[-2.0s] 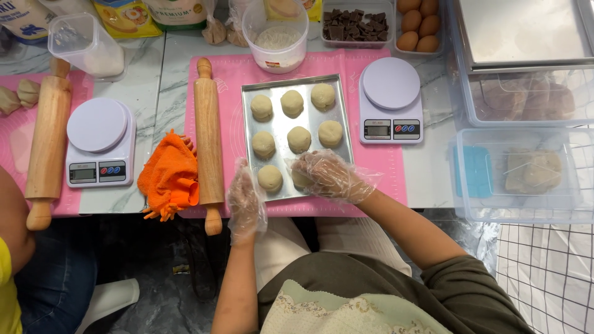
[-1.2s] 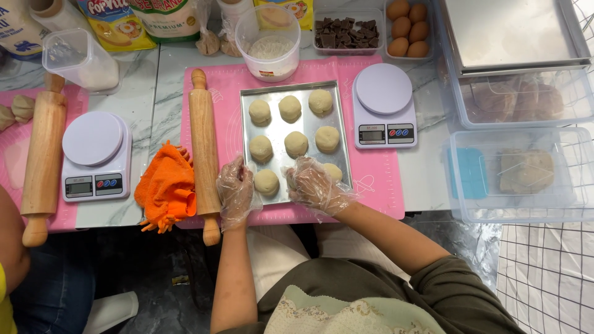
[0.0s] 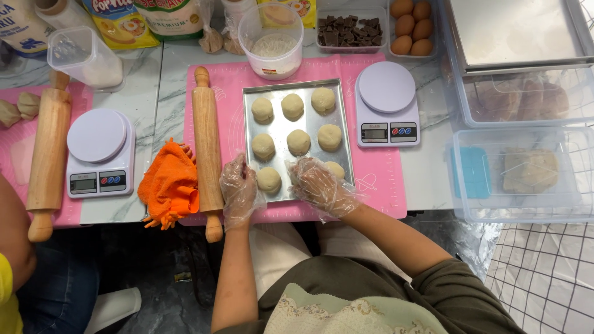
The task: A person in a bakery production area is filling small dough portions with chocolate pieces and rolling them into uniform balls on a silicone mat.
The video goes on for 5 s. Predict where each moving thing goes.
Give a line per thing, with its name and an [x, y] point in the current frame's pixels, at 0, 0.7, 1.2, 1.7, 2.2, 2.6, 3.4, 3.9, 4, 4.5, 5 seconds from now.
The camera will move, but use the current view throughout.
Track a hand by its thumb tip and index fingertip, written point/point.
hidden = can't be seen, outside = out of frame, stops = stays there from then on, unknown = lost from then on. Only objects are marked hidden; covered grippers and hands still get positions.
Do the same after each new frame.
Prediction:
orange microfiber cleaning mitt: [169, 184] [229, 163] [379, 76] [399, 109] [433, 80] [433, 104] [391, 152] [410, 172] [405, 161] [406, 122] [405, 118]
left hand: [248, 168]/[243, 153] [243, 158]/[218, 138] [257, 162]/[237, 144] [246, 180]/[240, 159] [249, 186]/[248, 164] [251, 183]/[249, 163] [251, 184]/[251, 164] [250, 176]/[250, 162] [251, 175]/[251, 162] [251, 170]/[249, 157] [252, 168]/[250, 157]
right hand: [288, 188]/[292, 173] [313, 191]/[315, 159] [382, 113]/[381, 85] [388, 130]/[388, 122] [421, 103]/[419, 100] [421, 137]/[432, 108] [385, 158]/[389, 160] [408, 177]/[402, 166] [415, 170]/[412, 161] [410, 122]/[413, 131] [394, 106]/[402, 110]

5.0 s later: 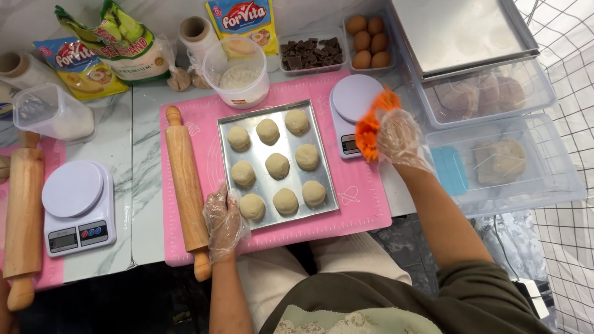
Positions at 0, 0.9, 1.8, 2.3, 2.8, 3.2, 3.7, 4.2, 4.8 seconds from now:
orange microfiber cleaning mitt: [374, 125] [411, 198] [371, 168] [428, 263] [379, 180] stops
left hand: [229, 198]/[226, 187] [228, 197]/[222, 184] [229, 198]/[224, 186] [230, 198]/[224, 186] [230, 198]/[225, 186] [228, 197]/[222, 185] [229, 199]/[223, 185] [229, 199]/[221, 185] [251, 223]/[252, 206]
right hand: [359, 118]/[368, 120] [421, 207]/[410, 184] [379, 175]/[378, 163] [427, 232]/[429, 213] [415, 189]/[424, 183] [511, 210]/[491, 223] [497, 208]/[486, 216] [470, 219]/[466, 233] [417, 200]/[363, 202]

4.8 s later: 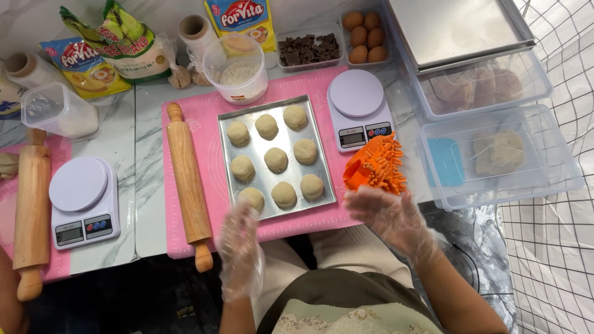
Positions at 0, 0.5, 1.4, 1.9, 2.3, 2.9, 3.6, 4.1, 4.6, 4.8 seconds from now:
left hand: [250, 214]/[251, 198] [319, 236]/[334, 232] [312, 259]/[311, 251] [314, 250]/[318, 244] [301, 246]/[306, 246] [320, 253]/[323, 239] [313, 243]/[316, 240] [291, 235]/[293, 236] [324, 247]/[326, 246] [306, 246]/[307, 250]
right hand: [411, 190]/[359, 193] [338, 235]/[308, 271] [345, 238]/[310, 222] [337, 260]/[307, 241] [338, 263]/[315, 242] [334, 267]/[312, 240] [349, 245]/[320, 228] [357, 240]/[324, 236] [333, 263]/[321, 255] [343, 260]/[316, 255]

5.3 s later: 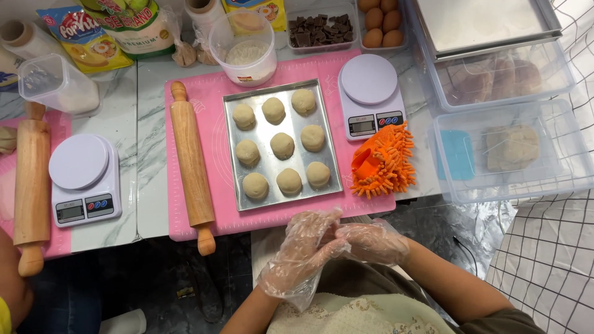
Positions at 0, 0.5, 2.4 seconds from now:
left hand: [342, 241]/[341, 220] [304, 227]/[307, 230] [296, 234]/[303, 231]
right hand: [344, 246]/[325, 242] [355, 236]/[324, 244] [337, 248]/[314, 247]

